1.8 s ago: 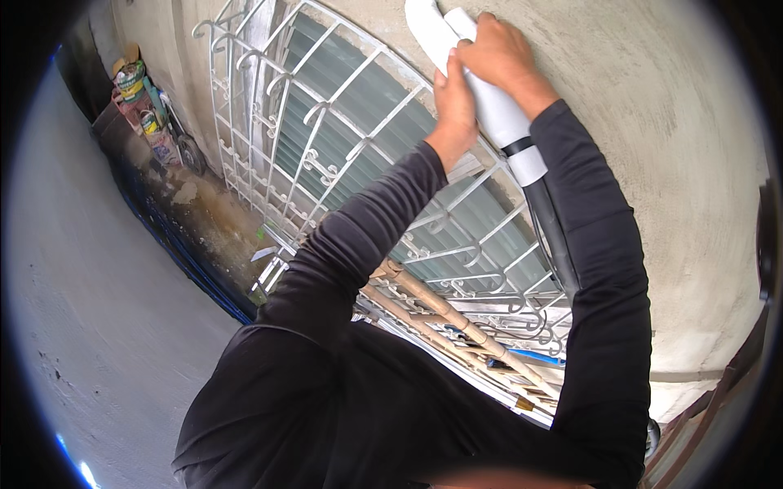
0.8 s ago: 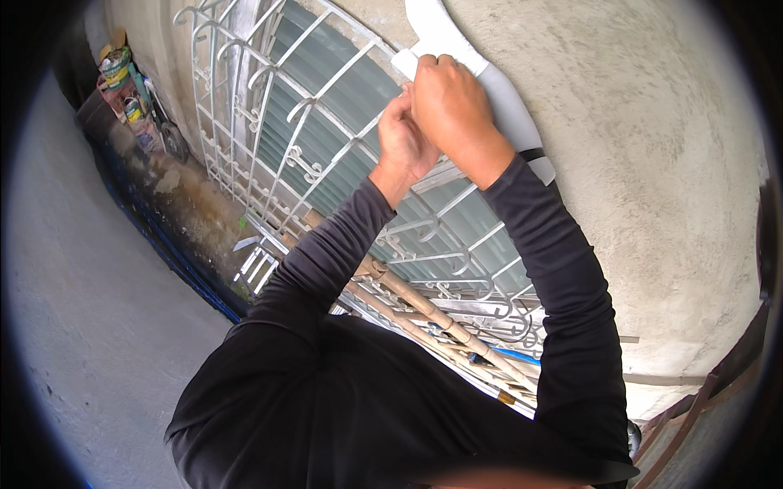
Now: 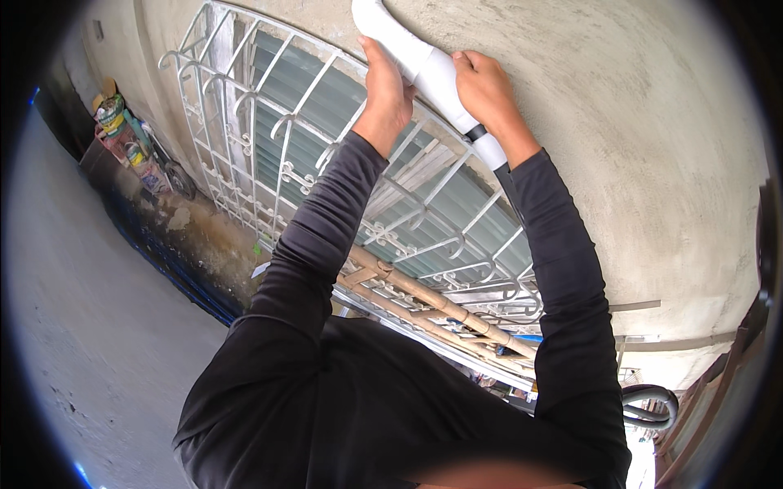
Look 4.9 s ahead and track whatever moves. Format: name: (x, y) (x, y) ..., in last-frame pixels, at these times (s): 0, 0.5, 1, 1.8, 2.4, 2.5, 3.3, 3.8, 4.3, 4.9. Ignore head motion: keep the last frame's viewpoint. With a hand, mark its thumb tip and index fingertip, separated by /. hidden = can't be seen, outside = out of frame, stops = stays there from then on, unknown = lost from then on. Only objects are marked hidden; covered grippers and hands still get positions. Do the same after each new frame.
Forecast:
roll of white wrapping tape: (408, 75) (431, 37) (460, 28) (379, 89) (406, 76) (407, 69) (451, 47) (475, 26) (398, 86) (400, 86)
left hand: (385, 40)/(404, 47) (397, 29)/(433, 33) (473, 74)/(438, 75) (382, 110)/(399, 102) (408, 71)/(417, 72) (409, 71)/(415, 72) (421, 45)/(452, 49) (499, 91)/(455, 87) (502, 115)/(484, 100) (449, 107)/(459, 97)
right hand: (459, 55)/(453, 66) (439, 49)/(452, 25) (439, 43)/(459, 33) (389, 105)/(403, 96) (458, 52)/(458, 46) (461, 60)/(461, 63) (457, 56)/(463, 40) (438, 31)/(460, 31) (405, 100)/(419, 86) (409, 116)/(412, 103)

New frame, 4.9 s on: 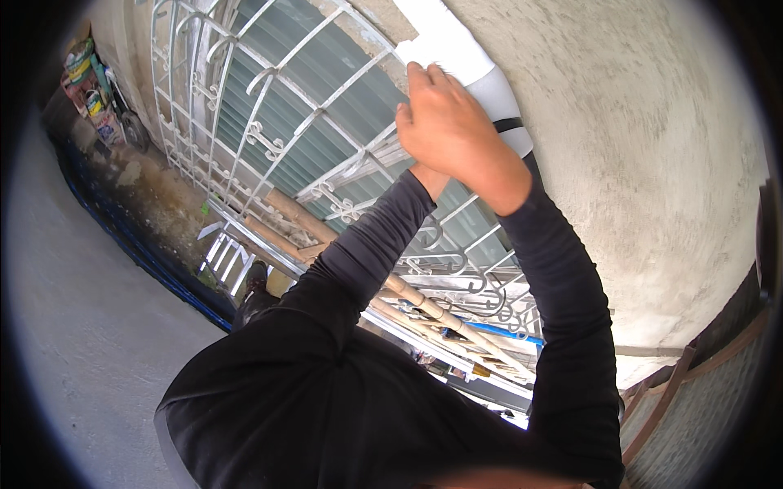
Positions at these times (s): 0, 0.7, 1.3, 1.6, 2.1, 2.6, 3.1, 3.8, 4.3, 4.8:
roll of white wrapping tape: (410, 59) (472, 31) (524, 40) (502, 35) (414, 73) hidden hidden (519, 41) (437, 79) (450, 91)
left hand: (454, 92)/(465, 83) (462, 36)/(473, 52) (494, 69)/(477, 73) (512, 82)/(461, 66) (476, 121)/(470, 102) (447, 65)/(449, 68) (472, 50)/(489, 68) (495, 78)/(489, 70) (459, 105)/(465, 98) (447, 82)/(458, 78)
right hand: (419, 94)/(423, 81) (496, 47)/(489, 45) (493, 37)/(501, 40) (466, 42)/(485, 45) (416, 97)/(432, 91) (504, 46)/(499, 49) (488, 43)/(490, 48) (485, 47)/(495, 53) (446, 100)/(460, 93) (500, 117)/(494, 104)

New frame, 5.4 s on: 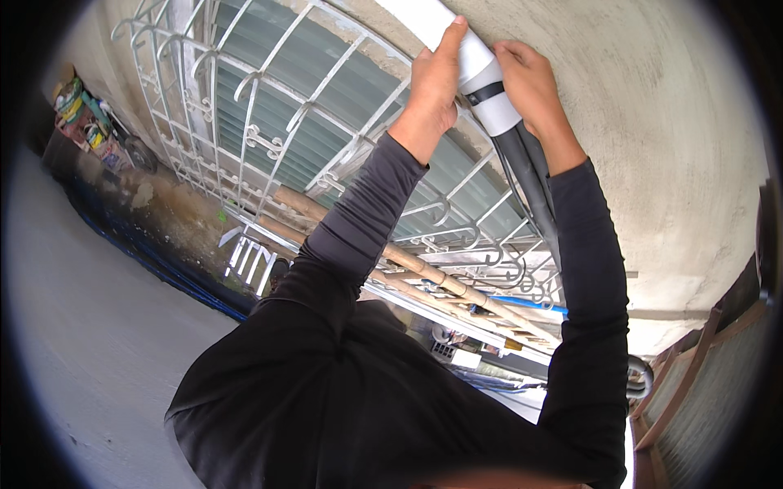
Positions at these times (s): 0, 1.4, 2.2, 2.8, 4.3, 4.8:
roll of white wrapping tape: hidden (410, 75) (447, 43) (473, 24) (449, 80) (471, 64)
left hand: (458, 20)/(463, 39) (506, 141)/(495, 121) (418, 63)/(459, 67) (488, 68)/(489, 60) (455, 87)/(455, 77) (483, 53)/(484, 58)
right hand: (501, 47)/(493, 46) (427, 96)/(434, 87) (482, 35)/(478, 49) (472, 29)/(492, 40) (494, 77)/(494, 72) (507, 53)/(503, 61)

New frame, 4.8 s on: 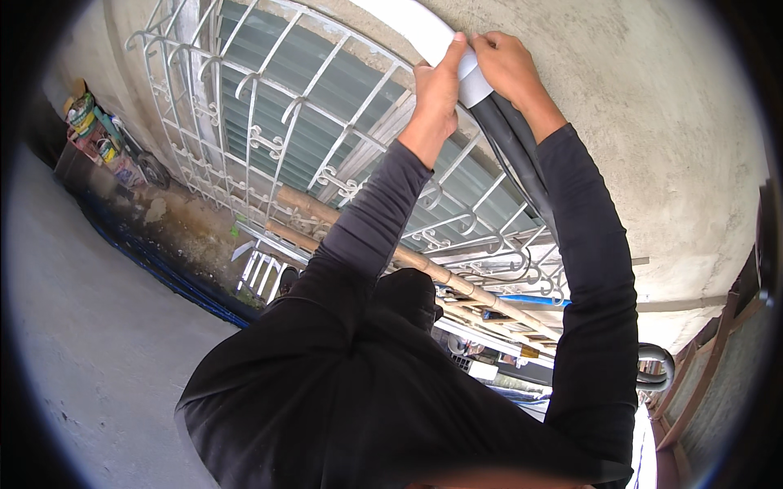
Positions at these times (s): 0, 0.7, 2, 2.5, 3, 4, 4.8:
roll of white wrapping tape: (448, 52) (474, 28) (446, 84) (462, 63) (478, 41) (424, 83) hidden
left hand: (453, 37)/(460, 45) (500, 79)/(476, 69) (437, 77)/(449, 72) (420, 47)/(458, 50) (441, 53)/(467, 52) (473, 116)/(473, 104) (439, 67)/(454, 65)
right hand: (479, 36)/(479, 47) (465, 39)/(475, 25) (474, 49)/(476, 46) (472, 44)/(466, 60) (478, 49)/(489, 43) (440, 103)/(450, 97) (508, 66)/(494, 80)

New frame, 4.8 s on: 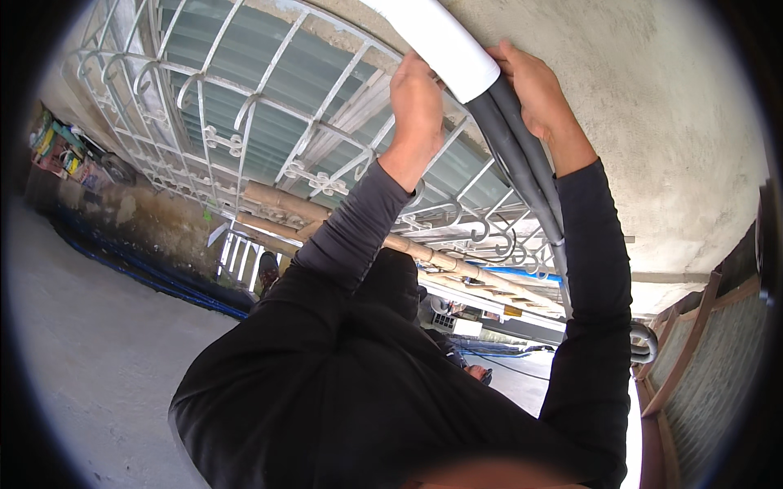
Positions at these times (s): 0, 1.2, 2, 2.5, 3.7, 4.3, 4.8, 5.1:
roll of white wrapping tape: hidden (465, 65) (475, 49) (480, 41) (451, 102) (478, 71) (496, 50) (537, 49)
left hand: (422, 46)/(438, 42) (487, 80)/(462, 58) (434, 64)/(449, 67) (411, 55)/(457, 49) (464, 136)/(468, 110) (462, 86)/(463, 74) (481, 86)/(494, 79) (516, 95)/(501, 82)
right hand: (503, 45)/(483, 57) (458, 83)/(474, 72) (500, 46)/(491, 45) (488, 50)/(472, 66) (453, 116)/(469, 104) (511, 64)/(503, 67) (498, 67)/(494, 61) (502, 59)/(506, 58)

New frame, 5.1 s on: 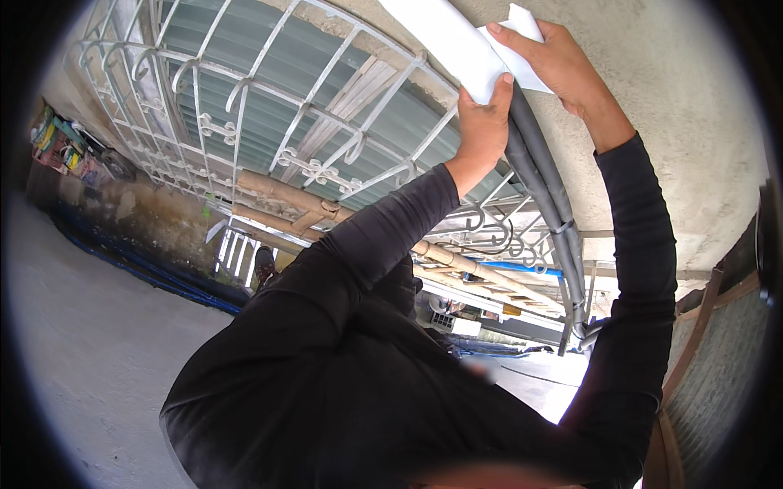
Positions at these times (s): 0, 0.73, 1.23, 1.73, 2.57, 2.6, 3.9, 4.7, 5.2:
roll of white wrapping tape: (527, 29) (446, 91) (493, 72) (537, 58) (451, 96) (447, 97) (462, 117) (522, 91) (555, 79)
left hand: (508, 77)/(494, 66) (501, 135)/(495, 112) (475, 80)/(484, 85) (494, 88)/(485, 75) (495, 151)/(493, 130) (494, 147)/(492, 127) (519, 149)/(517, 129) (489, 107)/(501, 114) (518, 107)/(509, 95)
right hand: (492, 38)/(498, 40) (453, 114)/(465, 93) (482, 49)/(468, 64) (507, 50)/(511, 52) (465, 133)/(468, 116) (468, 133)/(471, 115) (470, 133)/(483, 121) (502, 77)/(489, 91) (520, 78)/(522, 79)

